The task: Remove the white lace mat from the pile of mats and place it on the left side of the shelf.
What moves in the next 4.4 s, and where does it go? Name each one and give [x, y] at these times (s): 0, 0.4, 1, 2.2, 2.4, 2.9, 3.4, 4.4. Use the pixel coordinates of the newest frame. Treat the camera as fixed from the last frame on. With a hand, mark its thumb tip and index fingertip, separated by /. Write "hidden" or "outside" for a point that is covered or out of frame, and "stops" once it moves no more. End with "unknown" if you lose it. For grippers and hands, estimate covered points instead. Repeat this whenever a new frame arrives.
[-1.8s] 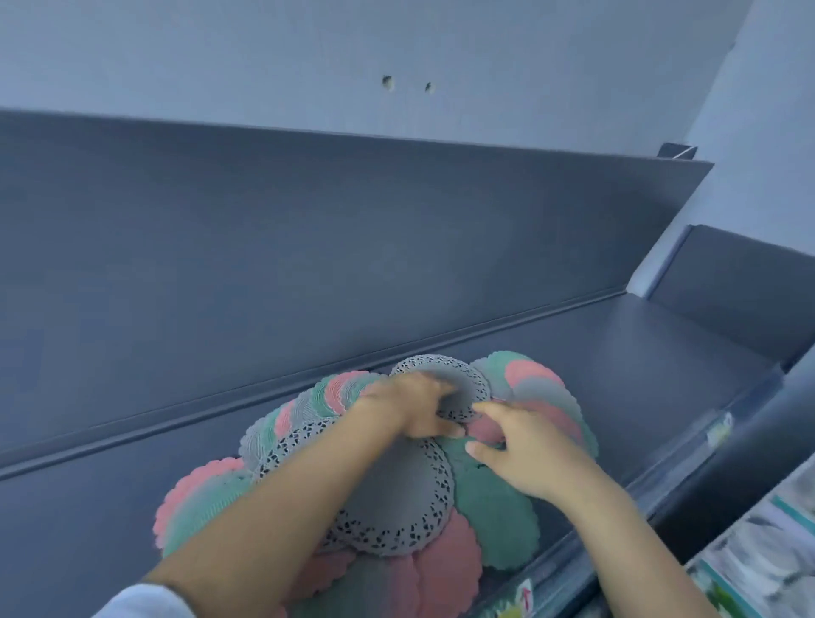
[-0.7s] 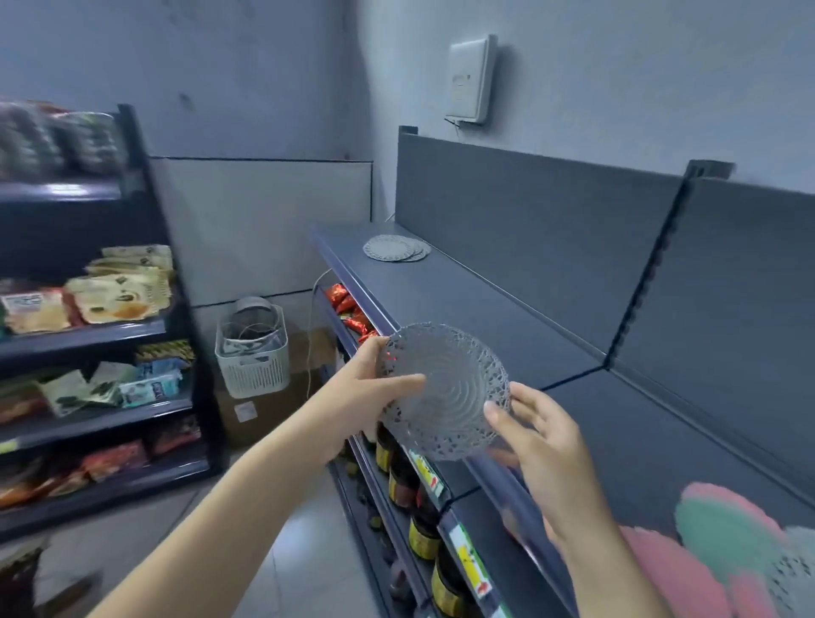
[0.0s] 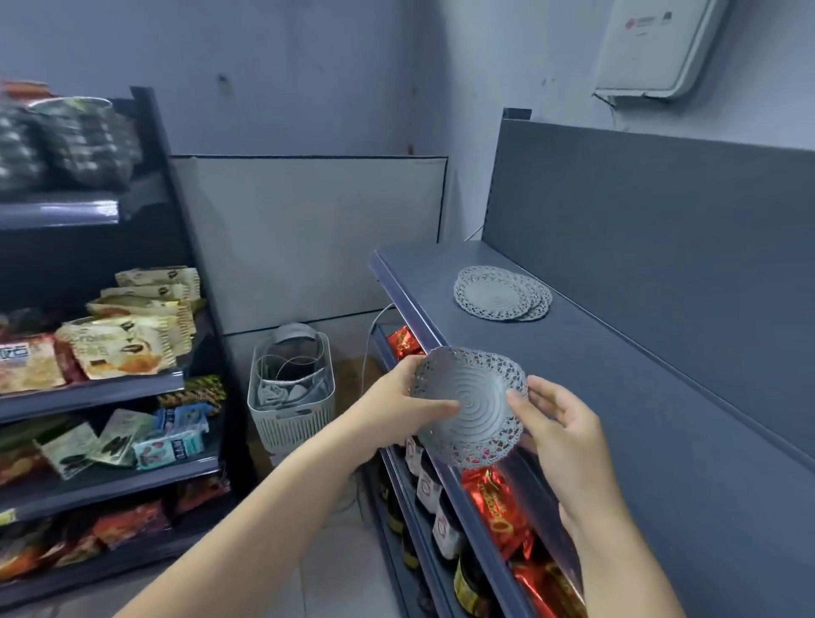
white lace mat: [469, 405] [479, 268] [494, 273] hidden hidden hidden [503, 285] [503, 285]
left hand: [463, 399]/[444, 355] [471, 279]/[461, 260] [495, 279]/[499, 278] unknown
right hand: [503, 391]/[515, 373] [501, 268]/[522, 256] [523, 280]/[542, 291] unknown

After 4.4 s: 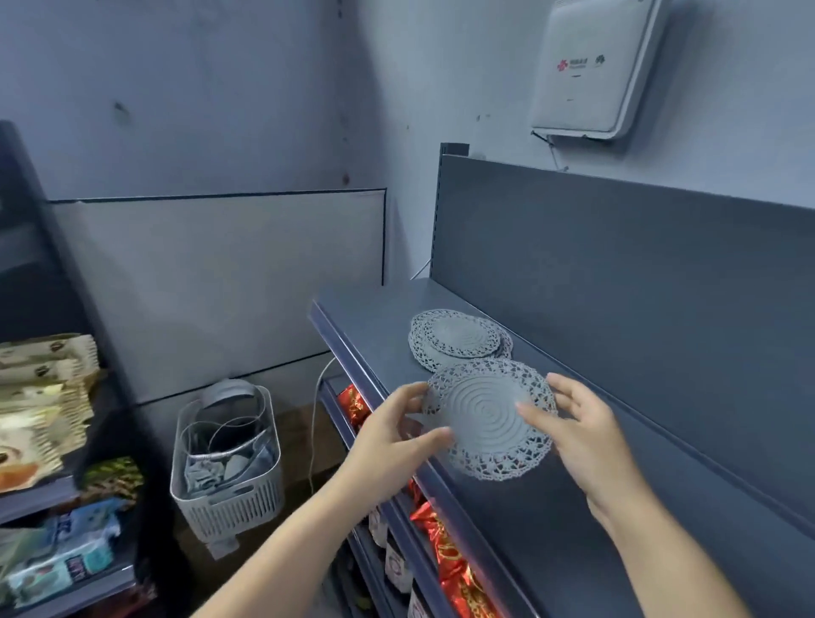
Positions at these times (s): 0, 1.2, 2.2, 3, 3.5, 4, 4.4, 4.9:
white lace mat: [489, 418] [452, 332] [452, 332] [452, 332] [452, 332] [452, 332] [452, 332] hidden
white lace mat: hidden hidden hidden hidden outside [438, 543] [453, 361] [460, 370]
left hand: [453, 428]/[435, 379] [618, 503]/[639, 478] unknown
right hand: [518, 406]/[540, 369] [740, 574]/outside unknown

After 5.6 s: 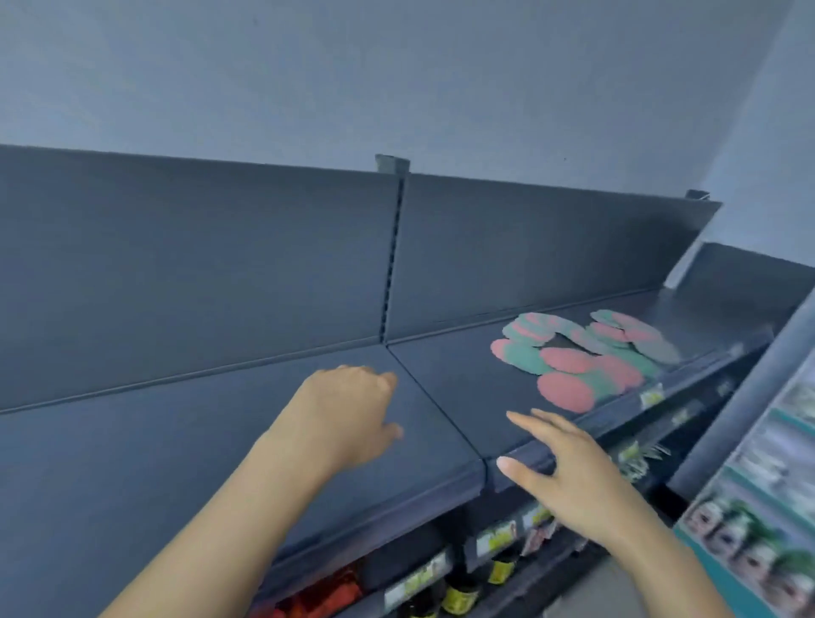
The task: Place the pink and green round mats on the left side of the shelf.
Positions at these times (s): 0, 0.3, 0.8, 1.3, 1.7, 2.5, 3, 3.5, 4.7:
gray scalloped round mat: [657, 350] [657, 350] [657, 350] [645, 359] [652, 350] [732, 526] outside outside outside
pink scalloped round mat: [643, 335] [643, 335] [643, 335] [651, 328] [666, 322] [673, 417] [456, 526] outside outside
left hand: [407, 414]/[390, 381] [660, 428]/[627, 395] [686, 363]/[673, 346] [656, 356]/[633, 339] [661, 353]/[656, 341] [766, 530]/[750, 522] outside outside outside
right hand: [501, 451]/[504, 400] [728, 474]/[717, 426] [710, 391]/[698, 371] [651, 334]/[641, 325] [656, 321]/[665, 314] [658, 412]/[650, 383] [424, 496]/[431, 472] outside outside

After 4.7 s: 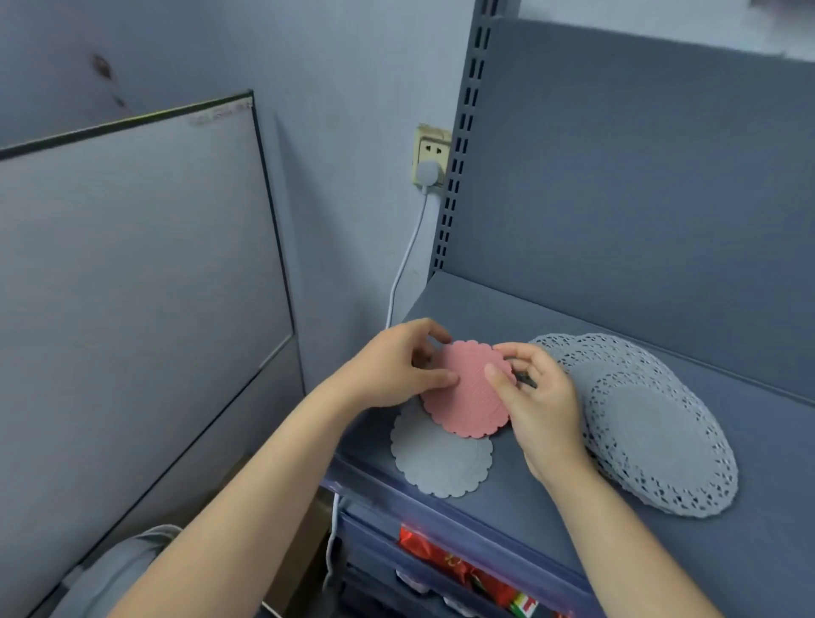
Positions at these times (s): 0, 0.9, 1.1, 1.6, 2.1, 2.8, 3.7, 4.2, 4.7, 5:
pink scalloped round mat: [467, 389] [470, 337] [472, 342] [449, 318] [464, 346] stops
left hand: [459, 378]/[451, 345] [476, 333]/[456, 299] [489, 358]/[465, 304] [458, 325]/[436, 295] [580, 350]/[536, 294] unknown
right hand: [485, 367]/[493, 351] [477, 369]/[490, 340] [477, 372]/[488, 341] [480, 367]/[488, 337] [652, 400]/[669, 350] unknown

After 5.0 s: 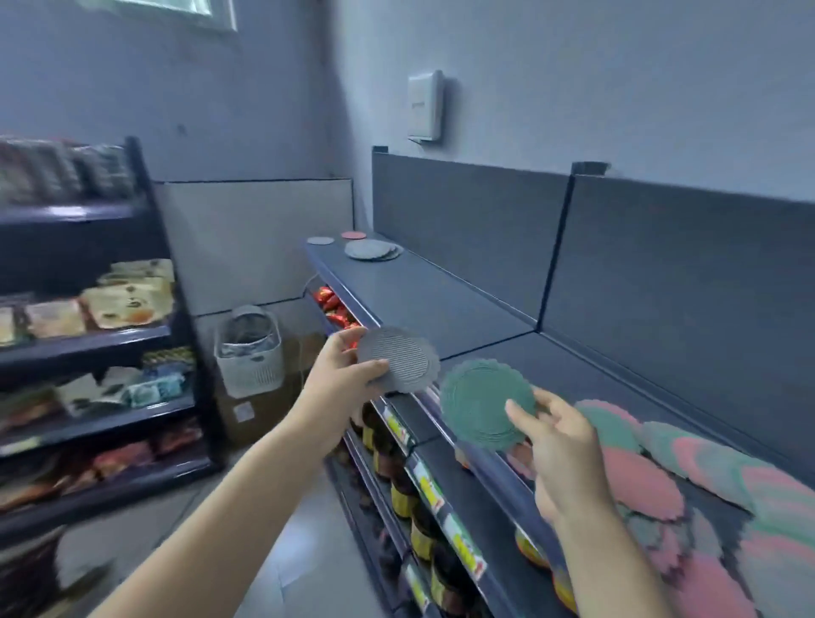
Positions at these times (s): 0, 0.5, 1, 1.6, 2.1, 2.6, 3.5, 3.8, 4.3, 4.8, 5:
gray scalloped round mat: [397, 359] [271, 281] [305, 245] [322, 239] stops
green scalloped round mat: [486, 403] [339, 287] [345, 238] [346, 224] [355, 227] [358, 233] [333, 245] stops
left hand: [385, 364]/[372, 335] [265, 283]/[259, 265] [302, 244]/[295, 235] [327, 238]/[336, 229] [361, 221]/[365, 221] [360, 231]/[363, 229] [339, 245]/[348, 242] [350, 234]/[360, 229] [358, 285]/[382, 275] [525, 434]/[574, 434] [729, 523]/[809, 528]
right hand: [505, 409]/[507, 391] [351, 280]/[355, 282] [349, 235]/[359, 226] [352, 226]/[358, 215] [362, 228]/[365, 220] [369, 233]/[371, 225] [339, 247]/[343, 240] [344, 242]/[350, 235] [347, 309]/[380, 294] [447, 465]/[518, 474] [634, 563]/[753, 597]

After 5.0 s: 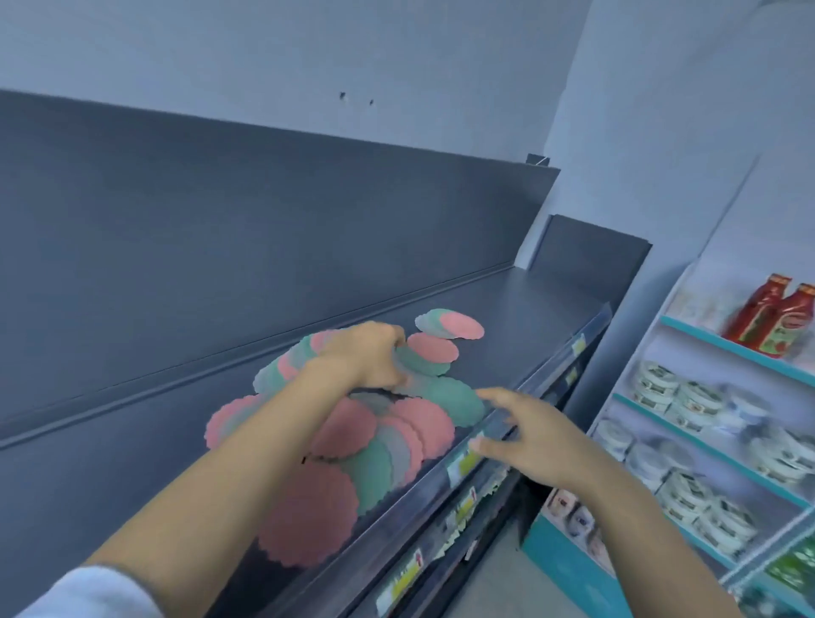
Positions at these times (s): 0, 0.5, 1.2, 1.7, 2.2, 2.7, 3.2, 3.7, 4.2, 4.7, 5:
green scalloped round mat: [442, 320] [442, 317] [440, 284] hidden hidden hidden hidden hidden hidden hidden hidden
pink scalloped round mat: [462, 326] [463, 324] [465, 306] outside hidden hidden hidden hidden hidden hidden hidden
left hand: [406, 378]/[404, 345] [435, 320]/[429, 310] [434, 304]/[432, 298] unknown
right hand: [468, 443]/[470, 388] [464, 321]/[468, 297] [466, 291]/[466, 286] outside unknown

